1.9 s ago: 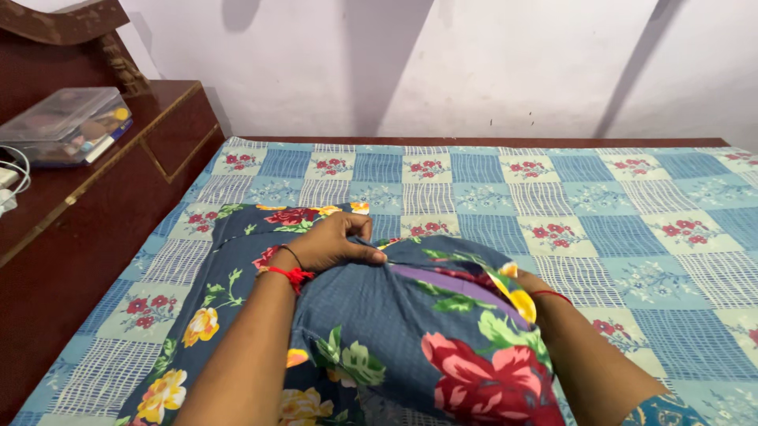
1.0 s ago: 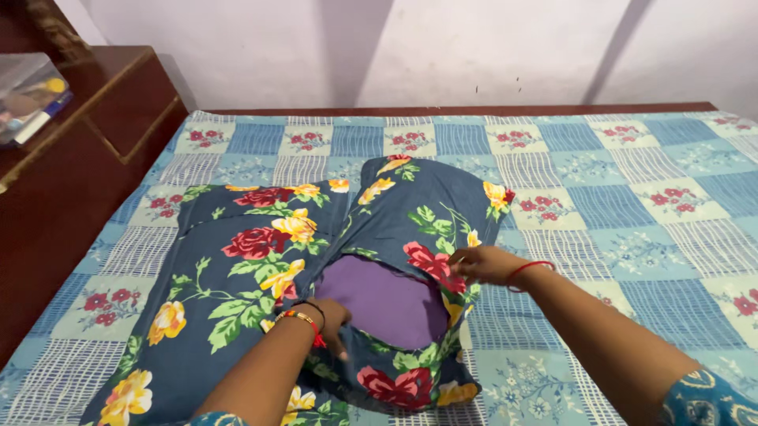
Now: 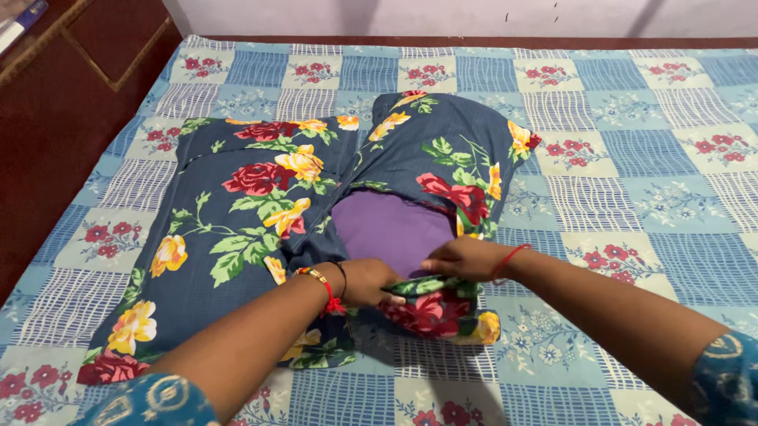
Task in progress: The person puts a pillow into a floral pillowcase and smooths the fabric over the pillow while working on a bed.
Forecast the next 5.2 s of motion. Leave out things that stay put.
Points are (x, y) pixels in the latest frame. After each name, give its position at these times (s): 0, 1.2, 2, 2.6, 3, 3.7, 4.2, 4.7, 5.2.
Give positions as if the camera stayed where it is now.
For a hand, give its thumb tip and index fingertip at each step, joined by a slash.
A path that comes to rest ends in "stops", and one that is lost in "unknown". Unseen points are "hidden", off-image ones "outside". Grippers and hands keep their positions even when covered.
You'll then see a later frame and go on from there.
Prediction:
purple pillow in navy floral pillowcase: (420, 207) (433, 209) (431, 212) (430, 217) (427, 212) (432, 214) (431, 222) (434, 220) (439, 216)
left hand: (401, 306)/(400, 297) (425, 274)/(419, 273) (344, 225)/(338, 208) (321, 283)/(304, 284) (304, 279)/(302, 284) (294, 290)/(284, 278) (321, 286)/(297, 252) (355, 214)/(349, 209) (397, 220)/(409, 188)
right hand: (425, 273)/(428, 271) (441, 264)/(449, 268) (477, 256)/(484, 243) (498, 374)/(487, 340) (501, 350)/(489, 338) (523, 368)/(512, 358) (520, 323)/(518, 309) (472, 251)/(479, 243) (479, 234)/(475, 226)

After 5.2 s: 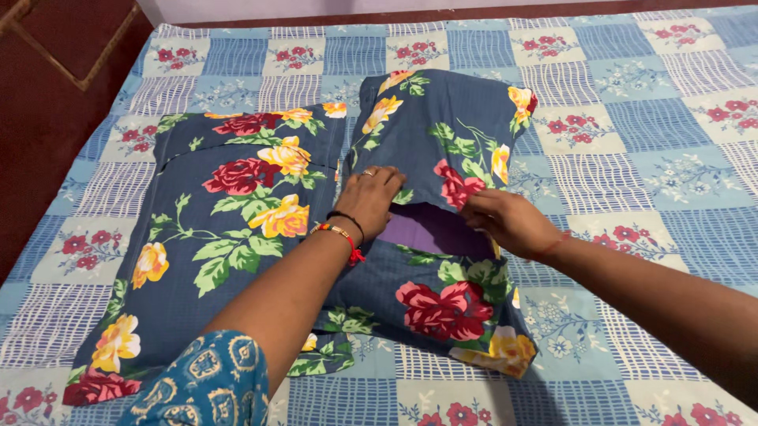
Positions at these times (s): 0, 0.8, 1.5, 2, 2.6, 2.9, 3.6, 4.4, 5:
purple pillow in navy floral pillowcase: (432, 207) (419, 222) (413, 214) (403, 226) (406, 237) (407, 230) (411, 228) (406, 228) (422, 312)
left hand: (389, 213)/(399, 180) (370, 222)/(370, 218) (378, 226)/(368, 230) (380, 289)/(348, 287) (358, 270)/(358, 250) (371, 256)/(365, 242) (369, 265)/(373, 259) (364, 243)/(324, 229) (355, 349)/(323, 345)
right hand: (475, 224)/(470, 216) (461, 255)/(458, 245) (431, 230)/(432, 234) (427, 308)/(441, 300) (448, 283)/(441, 274) (440, 234)/(449, 233) (458, 243)/(452, 234) (441, 240)/(480, 225) (499, 331)/(514, 343)

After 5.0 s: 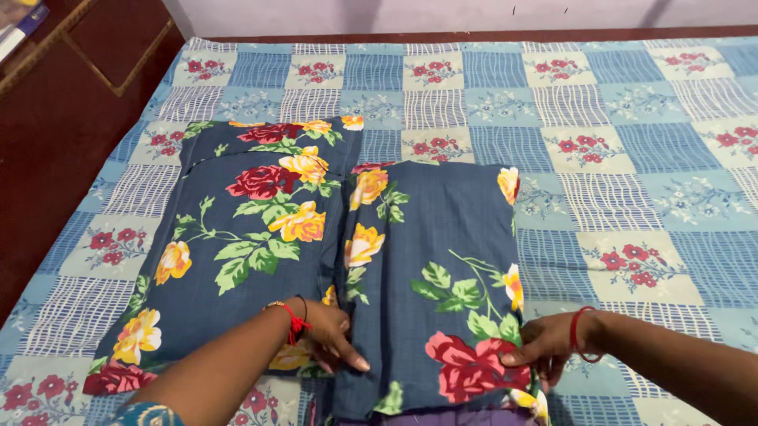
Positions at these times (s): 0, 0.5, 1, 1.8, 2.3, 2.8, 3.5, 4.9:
purple pillow in navy floral pillowcase: (432, 325) (429, 317) (427, 305) (426, 308) (446, 297) (444, 296) (444, 313) (438, 247)
left hand: (366, 358)/(334, 353) (391, 219)/(374, 222) (412, 266)/(408, 263) (429, 221)/(407, 213) (443, 146)/(420, 122) (404, 137)/(402, 152) (408, 286)/(414, 248) (387, 240)/(366, 212)
right hand: (508, 348)/(524, 361) (477, 210)/(494, 221) (468, 195)/(490, 193) (449, 181)/(455, 182) (480, 119)/(483, 110) (501, 151)/(512, 153) (500, 223)/(515, 225) (493, 175)/(514, 167)

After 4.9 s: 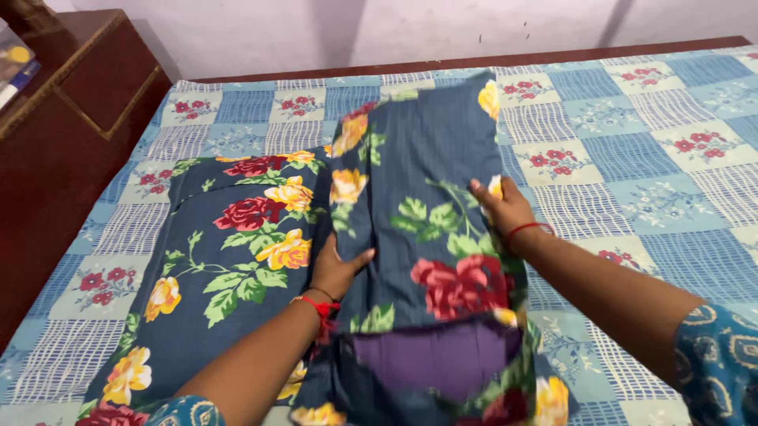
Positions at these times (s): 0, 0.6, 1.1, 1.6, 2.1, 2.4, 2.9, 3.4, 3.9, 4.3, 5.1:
purple pillow in navy floral pillowcase: (426, 260) (419, 254) (415, 252) (418, 254) (418, 254) (419, 258) (422, 250) (465, 189) (432, 268) (428, 263) (427, 271)
left hand: (375, 256)/(354, 230) (367, 304)/(372, 269) (367, 287)/(364, 277) (356, 285)/(362, 282) (338, 319)/(349, 283) (350, 307)/(351, 281) (402, 267)/(354, 259) (438, 230)/(443, 233) (337, 287)/(338, 295) (344, 313)/(338, 321) (343, 332)/(342, 311)
right hand: (474, 187)/(495, 179) (472, 275)/(466, 252) (469, 272)/(464, 259) (487, 306)/(477, 292) (484, 312)/(486, 284) (494, 261)/(500, 264) (439, 223)/(455, 216) (425, 179)/(431, 129) (420, 269)/(420, 267) (505, 253)/(515, 263) (512, 275)/(528, 279)

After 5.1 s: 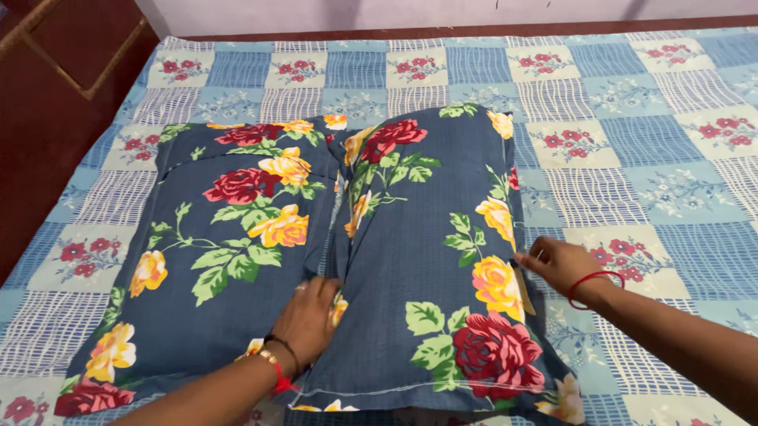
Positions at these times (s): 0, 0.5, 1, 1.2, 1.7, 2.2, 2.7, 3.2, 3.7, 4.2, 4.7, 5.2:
purple pillow in navy floral pillowcase: (429, 254) (441, 258) (440, 245) (439, 249) (439, 248) (445, 252) (440, 255) (434, 253) (428, 251) (426, 257) (442, 235) (439, 245)
left hand: (340, 315)/(340, 294) (378, 412)/(374, 396) outside/(365, 416) outside/(375, 417) (381, 306)/(347, 284) (361, 304)/(342, 307) (363, 269)/(350, 277) (366, 264)/(354, 272) (325, 226)/(319, 236) (334, 290)/(322, 299) (332, 254)/(323, 261) (345, 310)/(342, 314)
right hand: (516, 261)/(533, 265) (472, 408)/(470, 360) (478, 424)/(464, 399) outside/(459, 413) (521, 243)/(537, 253) (537, 234)/(546, 258) (530, 240)/(533, 264) (511, 231)/(516, 248) (549, 207)/(553, 211) (526, 274)/(524, 288) (553, 195)/(560, 196) (552, 261)/(553, 276)

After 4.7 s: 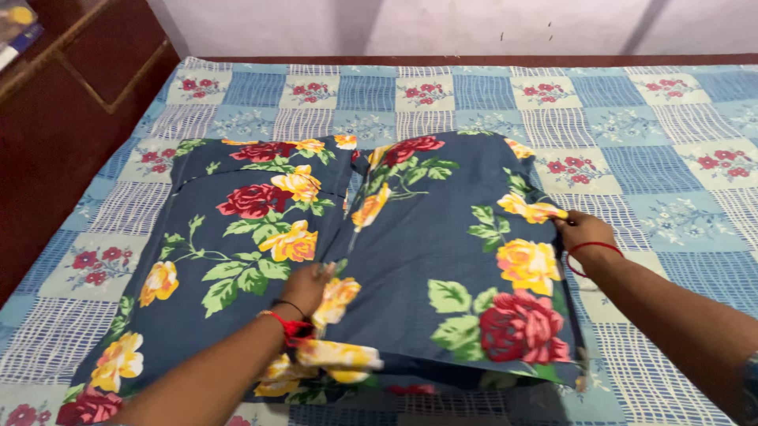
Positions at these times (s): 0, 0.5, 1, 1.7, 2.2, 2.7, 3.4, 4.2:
purple pillow in navy floral pillowcase: (444, 254) (440, 264) (440, 271) (434, 277) (453, 221) (516, 104) outside (419, 221)
left hand: (333, 268)/(323, 275) (343, 326)/(339, 330) (304, 341)/(300, 340) (331, 362)/(326, 369) (294, 198)/(309, 208) outside outside (304, 296)/(282, 306)
right hand: (556, 220)/(563, 221) (554, 285)/(554, 301) (557, 385)/(576, 399) (523, 418)/(530, 418) (633, 214)/(623, 221) outside outside (546, 324)/(551, 327)

